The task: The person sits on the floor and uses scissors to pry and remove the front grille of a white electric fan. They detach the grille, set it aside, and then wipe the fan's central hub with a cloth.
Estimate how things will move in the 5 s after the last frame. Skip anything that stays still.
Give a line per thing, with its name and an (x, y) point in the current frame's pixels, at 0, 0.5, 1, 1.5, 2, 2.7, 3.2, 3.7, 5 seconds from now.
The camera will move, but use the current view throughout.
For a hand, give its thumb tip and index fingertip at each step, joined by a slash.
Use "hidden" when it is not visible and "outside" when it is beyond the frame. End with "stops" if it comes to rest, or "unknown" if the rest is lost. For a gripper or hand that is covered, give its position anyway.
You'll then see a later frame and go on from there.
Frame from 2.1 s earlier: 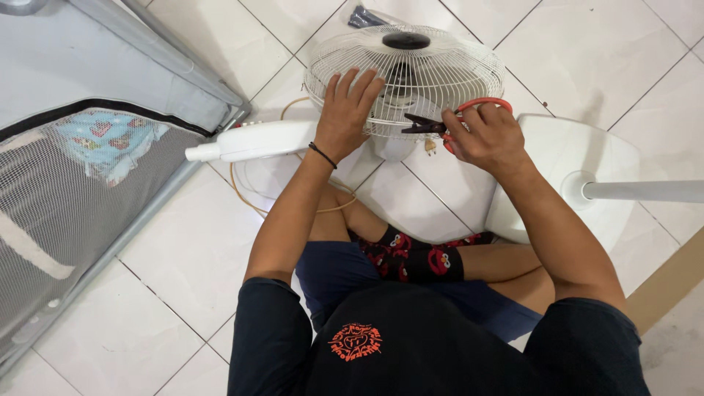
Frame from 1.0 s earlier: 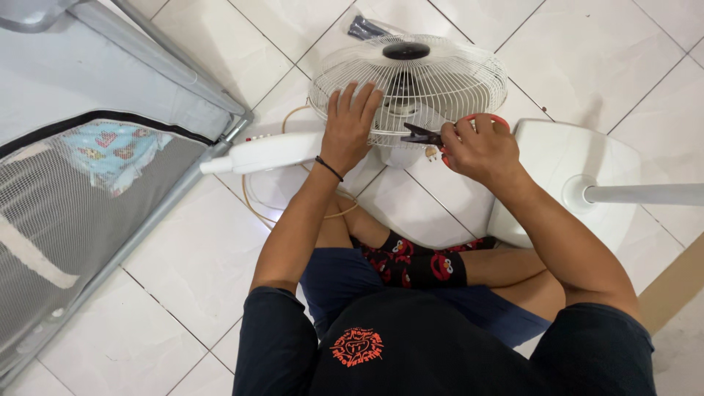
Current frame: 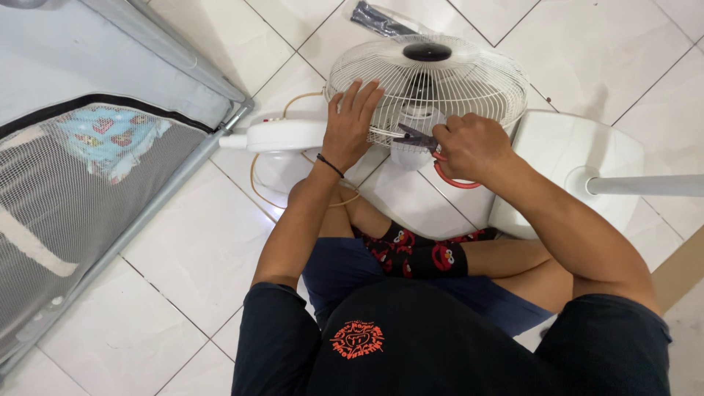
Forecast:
red-handled scissors: (440, 148) (449, 150) (500, 182) (477, 189) (488, 185) (494, 183) (494, 156) (488, 148) (540, 179)
white front fan grille with black badge: (427, 79) (427, 83) (435, 82) (440, 81) (441, 82) (443, 87) (441, 81) (432, 84) (453, 112)
white fan head with blades and rear grille: (418, 114) (419, 116) (425, 116) (429, 115) (427, 118) (421, 122) (415, 119) (410, 119) (428, 130)
left hand: (373, 126)/(380, 89) (369, 124)/(385, 91) (382, 145)/(383, 97) (375, 145)/(373, 98) (413, 166)/(410, 163) (396, 173)/(407, 159) (480, 164)/(477, 138) (468, 166)/(451, 160) (460, 177)/(433, 168)
right hand: (445, 155)/(447, 140) (446, 160)/(456, 158) (480, 184)/(494, 156) (474, 187)/(484, 180) (480, 182)/(490, 173) (484, 178)/(495, 171) (488, 155)/(499, 141) (479, 145)/(495, 134) (534, 168)/(536, 166)

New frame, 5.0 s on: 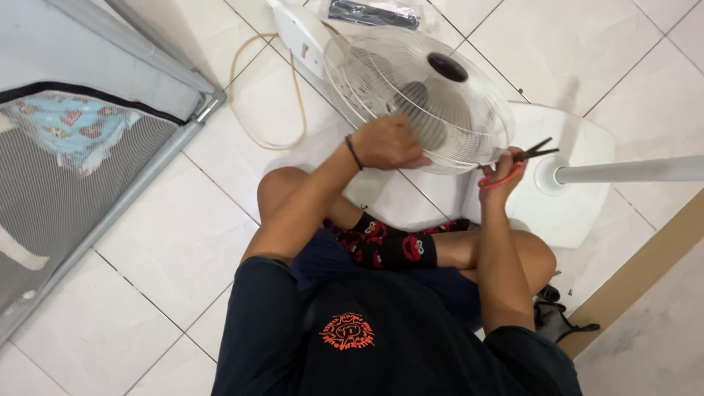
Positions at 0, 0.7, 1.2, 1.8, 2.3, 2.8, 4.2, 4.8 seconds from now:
red-handled scissors: (514, 163) (467, 170) (454, 159) (458, 157) (454, 169) (461, 181) (447, 142) (460, 190)
white front fan grille with black badge: (427, 93) (404, 71) (407, 68) (418, 64) (424, 72) (420, 70) (422, 93) (429, 77)
white fan head with blades and rear grille: (401, 112) (384, 81) (387, 79) (391, 81) (392, 88) (390, 77) (357, 84) (389, 71)
left hand: (428, 163)/(401, 153) (416, 157)/(411, 148) (419, 145)/(411, 144) (427, 133)/(416, 126) (420, 135)/(408, 131) (412, 141)/(400, 138) (403, 112)/(398, 121) (396, 120)/(388, 133)
right hand: (507, 152)/(511, 150) (459, 162)/(479, 153) (453, 160)/(458, 146) (460, 157)/(467, 145) (458, 171)/(462, 162) (445, 180)/(449, 169) (449, 126)/(441, 131) (461, 184)/(457, 180)

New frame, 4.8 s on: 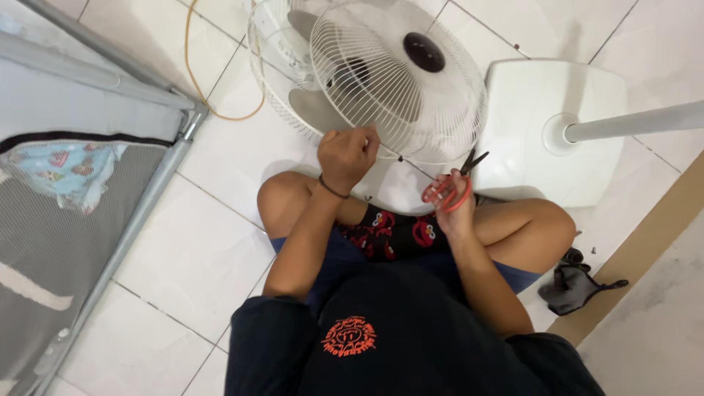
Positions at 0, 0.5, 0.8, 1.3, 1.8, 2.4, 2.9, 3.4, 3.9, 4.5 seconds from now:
red-handled scissors: (456, 181) (456, 166) (456, 143) (457, 134) (451, 117) (418, 179) (423, 169) (420, 180) (441, 179) (462, 163)
white front fan grille with black badge: (400, 79) (390, 87) (372, 73) (365, 84) (364, 77) (367, 69) (362, 69) (359, 69) (361, 65) (366, 62)
white fan head with blades and rear grille: (336, 79) (336, 79) (336, 79) (336, 79) (345, 90) (352, 92) (346, 92) (344, 92) (343, 83) (343, 83)
left hand: (375, 126)/(369, 141) (366, 88)/(319, 103) (362, 130)/(343, 106) (377, 170)/(383, 134) (379, 169)/(394, 121) (406, 159)/(405, 106) (408, 155)/(402, 103) (408, 155)/(402, 103) (411, 156)/(407, 105) (416, 152)/(398, 146)
right hand: (456, 176)/(452, 172) (458, 154)/(448, 161) (449, 142)/(457, 125) (449, 132)/(461, 112) (440, 116)/(454, 96) (409, 178)/(426, 165) (419, 169)/(432, 155) (411, 176)/(424, 164) (435, 179)/(447, 165) (467, 171)/(470, 168)

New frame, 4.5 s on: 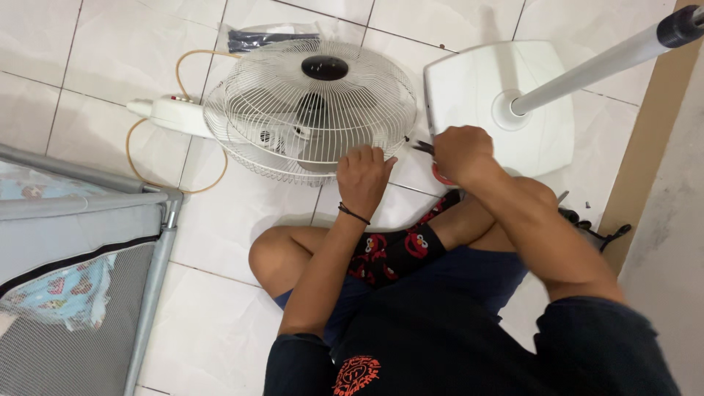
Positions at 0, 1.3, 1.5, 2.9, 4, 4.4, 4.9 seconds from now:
red-handled scissors: (439, 156) (440, 159) (433, 159) (418, 142) (418, 125) (418, 124) (430, 147)
white front fan grille with black badge: (319, 97) (338, 80) (336, 78) (313, 54) (293, 71) (284, 49) (345, 6)
white fan head with blades and rear grille: (305, 128) (305, 128) (305, 128) (305, 128) (305, 128) (305, 128) (288, 121)
left hand: (393, 161)/(374, 161) (322, 151)/(315, 113) (301, 136)/(304, 86) (324, 117)/(323, 117) (328, 121)/(329, 118) (344, 116)/(343, 105) (344, 114)/(336, 112)
right hand: (446, 163)/(448, 158) (427, 170)/(427, 148) (422, 170)/(419, 144) (412, 143)/(419, 135) (419, 126)/(437, 126) (417, 131)/(425, 147) (424, 154)/(430, 153)

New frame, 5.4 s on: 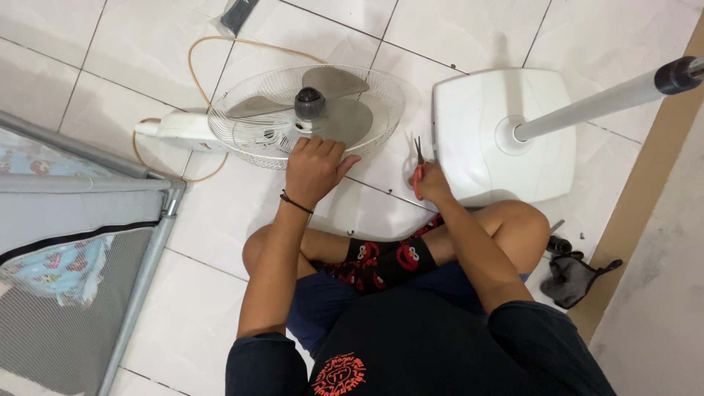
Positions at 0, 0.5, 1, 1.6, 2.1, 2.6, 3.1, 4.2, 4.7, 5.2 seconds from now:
white front fan grille with black badge: (370, 20) (370, 20) (370, 20) (370, 20) outside outside outside outside outside (224, 150)
left hand: (357, 157)/(338, 156) (346, 161)/(346, 139) (311, 166)/(255, 153) (370, 165)/(366, 154) (362, 144)/(356, 133) (365, 146)/(360, 133) (370, 153)/(364, 139) (372, 148)/(362, 132) (383, 175)/(381, 167) (298, 180)/(287, 172)
right hand: (412, 172)/(415, 172) (413, 177)/(420, 157) (421, 162)/(428, 154) (420, 86)/(426, 78) outside (397, 11)/outside (387, 20)/outside (400, 4)/outside outside (365, 100)/(394, 60)

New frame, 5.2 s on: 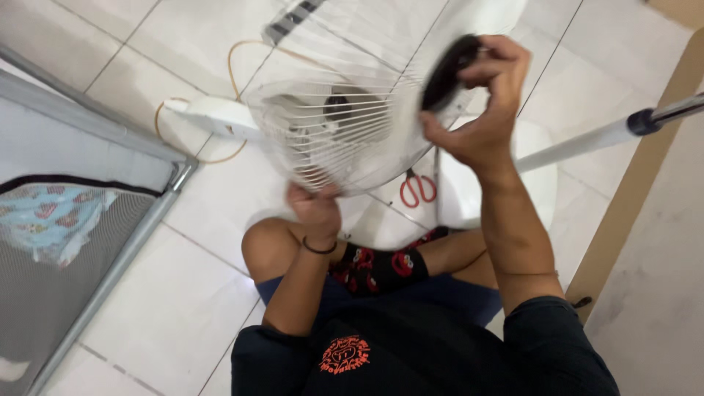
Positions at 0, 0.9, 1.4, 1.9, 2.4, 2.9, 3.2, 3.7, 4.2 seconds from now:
white front fan grille with black badge: (385, 82) (362, 126) (401, 136) (360, 128) (332, 150) (312, 161) (305, 160) (312, 155) (321, 138)
white fan base with pole: (495, 176) (516, 191) (574, 171) (605, 162) stops
left hand: (331, 179)/(320, 170) (284, 258)/(289, 224) (316, 251)/(307, 221) (296, 244)/(287, 219) (270, 265)/(273, 235) (253, 280)/(257, 244) (246, 279)/(253, 243) (259, 271)/(266, 241) (262, 267)/(271, 238)
right hand: (426, 109)/(467, 74) (556, 176)/(580, 170) (631, 140)/(659, 138) (497, 157)/(496, 145) (468, 183)/(464, 178) (480, 206)/(486, 198) (456, 193)/(460, 191) (379, 240)/(378, 219) (413, 236)/(411, 234)

